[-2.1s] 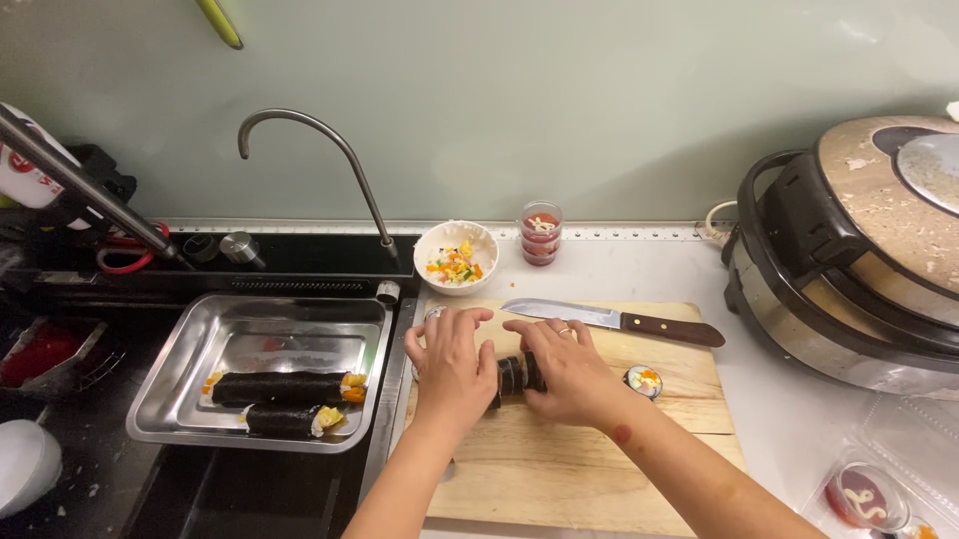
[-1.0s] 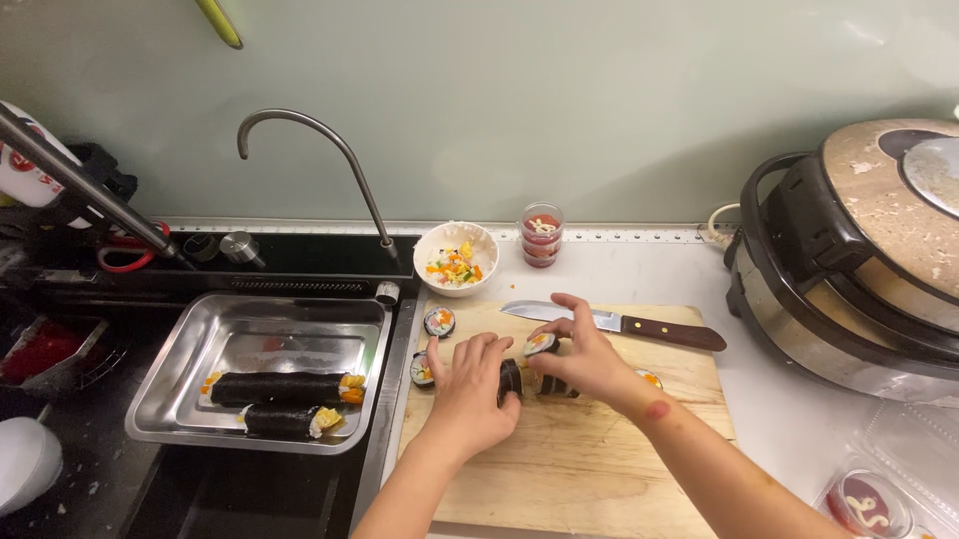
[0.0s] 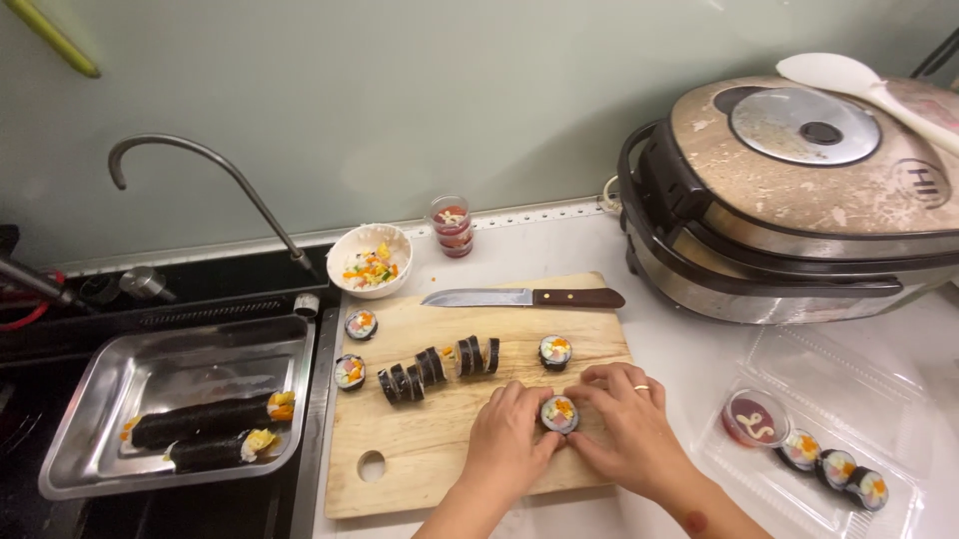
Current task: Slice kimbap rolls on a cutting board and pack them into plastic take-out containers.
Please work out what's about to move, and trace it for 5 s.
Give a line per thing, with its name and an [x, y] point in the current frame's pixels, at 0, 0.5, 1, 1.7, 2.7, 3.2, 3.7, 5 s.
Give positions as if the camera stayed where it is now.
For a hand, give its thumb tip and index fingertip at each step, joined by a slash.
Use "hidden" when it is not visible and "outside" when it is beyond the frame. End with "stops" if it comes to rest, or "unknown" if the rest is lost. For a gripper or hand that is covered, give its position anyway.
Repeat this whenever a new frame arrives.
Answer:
kimbap slice: [559, 415] [811, 506] [849, 535] hidden [856, 528] stops
kimbap slice: hidden hidden hidden hidden [638, 399] [826, 516] [818, 513] [818, 513]
kimbap slice: [466, 356] [466, 356] [466, 356] [466, 356] [466, 356] [466, 356] [466, 356] [648, 398]
left hand: [558, 442]/[545, 396] [774, 511]/[801, 451] [794, 526]/[826, 478] [579, 360]/[596, 351] [604, 396]/[608, 371] [800, 511]/[792, 477] [788, 506]/[794, 457] [615, 394]/[630, 375]
right hand: [574, 441]/[568, 385] outside/[812, 481] outside/[843, 517] [669, 396]/[662, 368] [614, 427]/[676, 332] [804, 532]/[882, 472] [840, 515]/[845, 476] [631, 428]/[679, 334]

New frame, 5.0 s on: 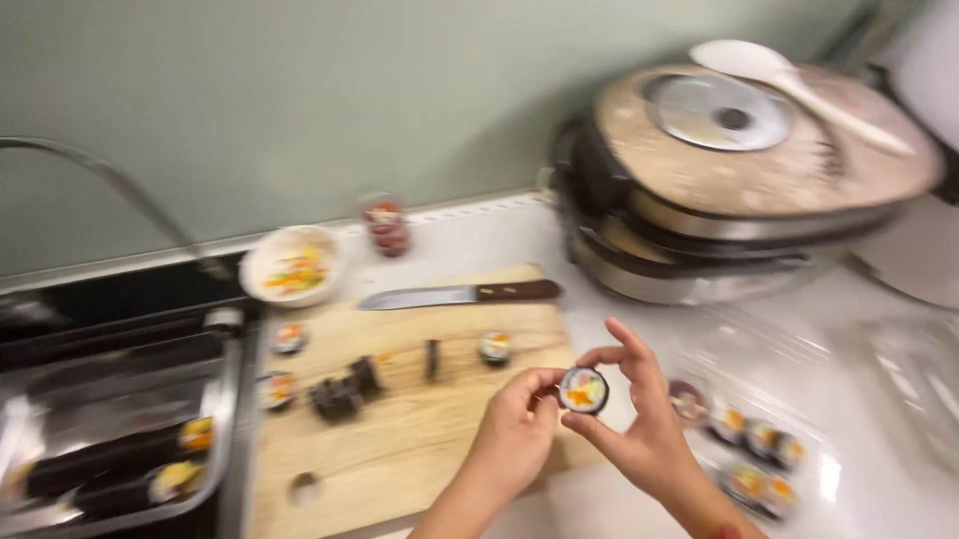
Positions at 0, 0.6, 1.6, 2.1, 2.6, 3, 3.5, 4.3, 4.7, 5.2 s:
kimbap slice: [583, 391] [713, 464] hidden hidden hidden [692, 455] stops
kimbap slice: [366, 376] [366, 376] [366, 376] [347, 393] [402, 416] [640, 426] [674, 447] stops
left hand: [552, 389]/[566, 368] [689, 470]/[692, 440] [320, 345]/[334, 318] [262, 375]/[261, 344] [317, 370]/[319, 342] [595, 430]/[608, 420] [661, 449]/[666, 447] [581, 417]/[575, 394] [243, 372]/[254, 352] [254, 400]/[258, 382]
right hand: [567, 424]/[608, 325] [696, 487]/[750, 417] [443, 396]/[433, 338] [353, 417]/[286, 338] [403, 442]/[387, 354] [628, 451]/[654, 400] [674, 467]/[738, 414] [673, 417]/[679, 383] [331, 415]/[300, 356] [301, 421]/[259, 345]

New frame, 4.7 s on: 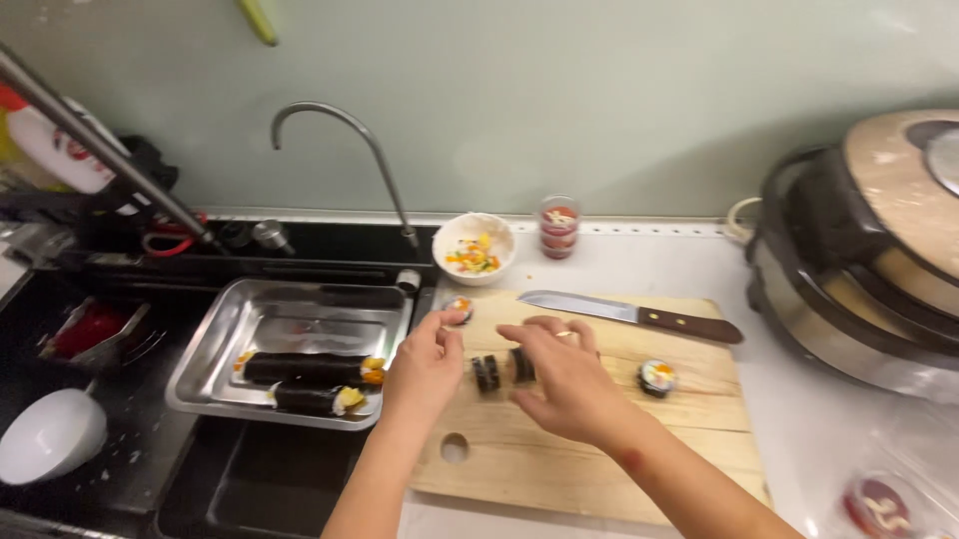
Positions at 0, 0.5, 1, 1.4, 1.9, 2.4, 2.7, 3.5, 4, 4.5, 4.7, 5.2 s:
kimbap slice: [491, 373] [487, 369] [588, 441] [592, 442] [782, 486] [857, 529] [859, 533] [862, 538] outside outside outside outside
clear plastic clamshell container: [904, 479] [904, 479] [904, 479] [904, 479] [904, 479] [904, 479] [904, 479] [904, 479] [904, 479] [904, 479] [904, 479] [930, 538]
left hand: [454, 331]/[460, 317] [449, 357]/[451, 343] [540, 418]/[550, 407] [569, 451]/[574, 424] [743, 481]/[754, 437] [833, 525]/[863, 493] [837, 525]/[857, 500] [842, 521]/[840, 505] [863, 512]/[857, 496] outside [855, 483]/[835, 483] [795, 475]/[786, 433]
right hand: [518, 393]/[506, 332] [485, 389]/[468, 312] [581, 467]/[616, 382] [610, 473]/[629, 395] [791, 522]/[868, 460] outside/[950, 518] outside/[956, 524] outside/[951, 527] outside outside outside outside

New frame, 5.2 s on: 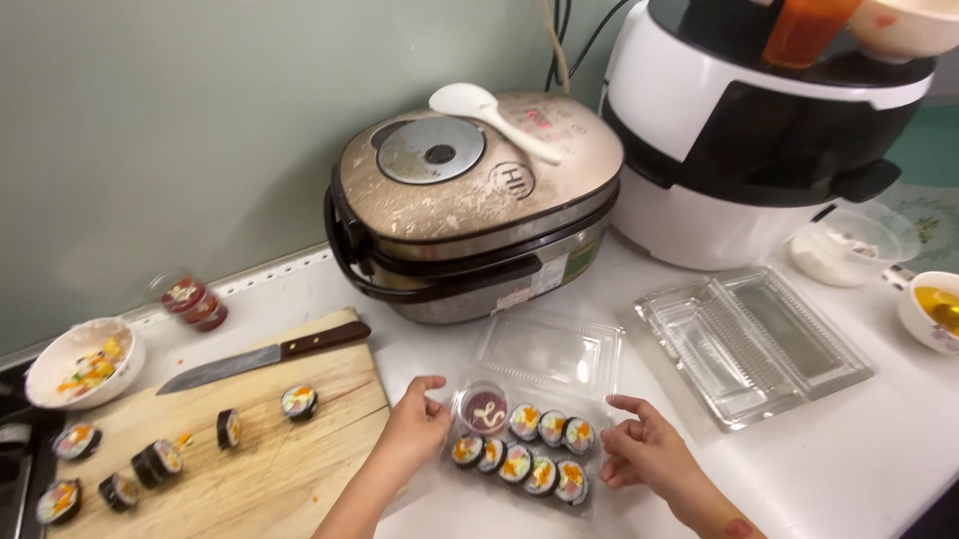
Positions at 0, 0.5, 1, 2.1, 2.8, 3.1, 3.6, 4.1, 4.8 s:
kimbap slice: [569, 482] [729, 536] outside outside outside outside hidden hidden hidden
kimbap slice: [541, 475] [688, 524] outside hidden outside outside hidden hidden hidden
kimbap slice: [514, 464] [664, 506] outside hidden outside outside hidden hidden hidden
kimbap slice: [490, 454] [632, 493] outside hidden outside outside hidden hidden hidden
kimbap slice: [468, 449] [605, 480] outside hidden outside outside hidden hidden hidden
clear plastic clamshell container: [536, 407] [678, 425] outside outside outside outside outside stops
left hand: [448, 414]/[441, 384] [566, 427]/[553, 395] [830, 527]/[813, 486] outside outside outside outside [639, 361]/[636, 346] [663, 422]/[683, 376]
right hand: [604, 431]/[609, 408] [782, 475]/[782, 431] outside outside outside outside outside [761, 292]/[755, 282] [694, 344]/[699, 348]

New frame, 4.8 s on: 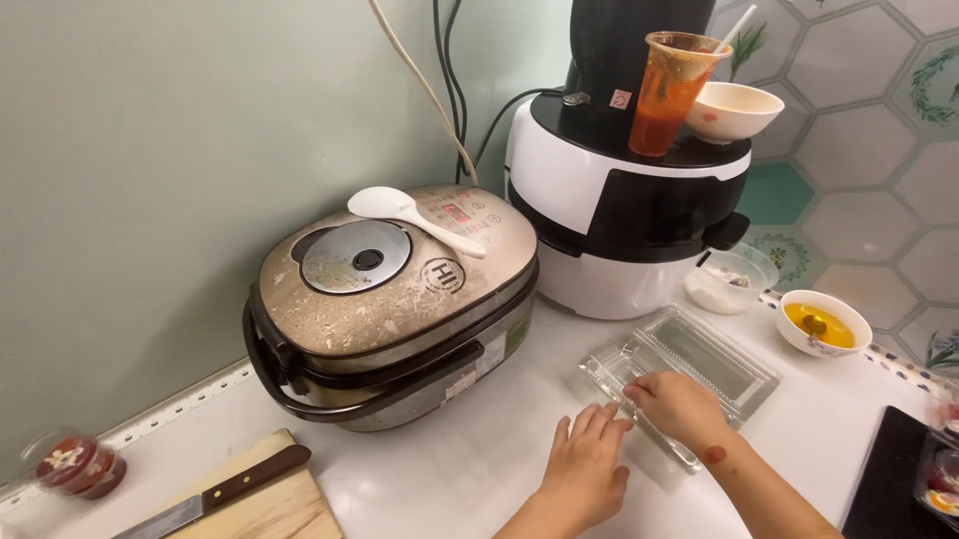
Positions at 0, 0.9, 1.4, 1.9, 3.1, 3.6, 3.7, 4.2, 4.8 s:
clear plastic clamshell container: [682, 382] [686, 386] [683, 388] [686, 388] [479, 495] [430, 521] [418, 527] outside outside
small cup of red sauce: [63, 458] [63, 458] [63, 458] [63, 458] [63, 458] [103, 432] [105, 418] [412, 490] [419, 512]
left hand: [618, 476]/[625, 425] [608, 455]/[634, 404] [603, 463]/[638, 402] [621, 439]/[639, 389] outside outside outside outside outside
right hand: [628, 391]/[634, 392] [641, 388]/[653, 392] [640, 387]/[648, 393] [657, 386]/[656, 392] outside/[435, 525] [127, 402]/[171, 385] [127, 398]/[158, 402] [424, 453]/[429, 447] [412, 462]/[418, 443]

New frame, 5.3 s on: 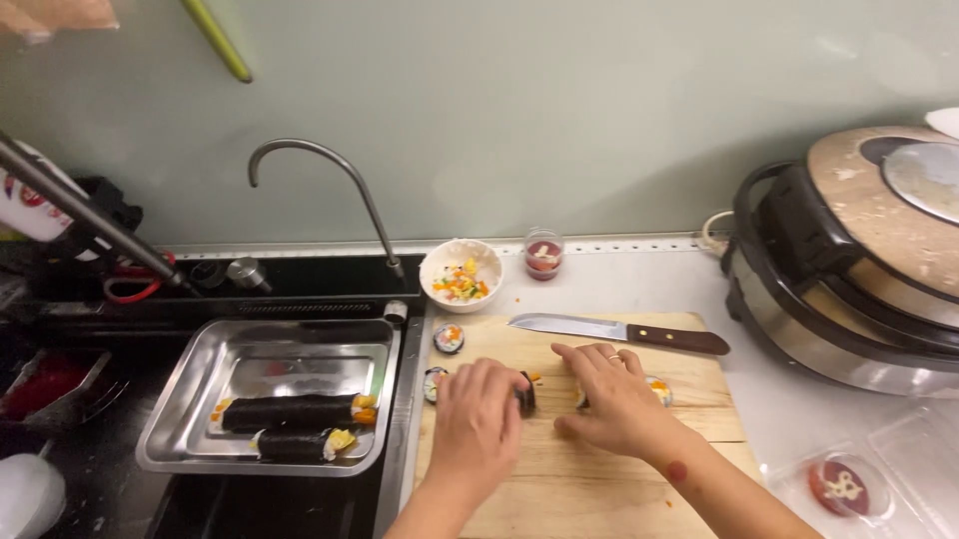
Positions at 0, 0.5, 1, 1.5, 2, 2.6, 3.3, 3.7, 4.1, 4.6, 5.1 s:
kimbap slice: [518, 389] [515, 391] [579, 447] [627, 472] [855, 500] [884, 531] stops
kimbap slice: [488, 400] [491, 402] [508, 419] [518, 444] [524, 443] [524, 443] [597, 453] [648, 460] outside outside outside
kimbap slice: [520, 398] [531, 409] [543, 420] [540, 422] [540, 422] [540, 422] [540, 422] [540, 422] [540, 422] [540, 422] hidden
left hand: [517, 407]/[519, 391] [491, 427]/[483, 356] [508, 437]/[508, 389] [526, 478]/[526, 405] [746, 521]/[765, 472] outside [459, 397]/[471, 373] [539, 387]/[548, 361] outside outside [601, 391]/[615, 371]
right hand: [564, 425]/[552, 343] [519, 411]/[485, 336] [569, 464]/[583, 381] [617, 512]/[610, 397] [831, 519]/[913, 457] [850, 538]/[914, 484] [530, 454]/[477, 408] [636, 490]/[653, 425] outside outside [661, 423]/[664, 355]

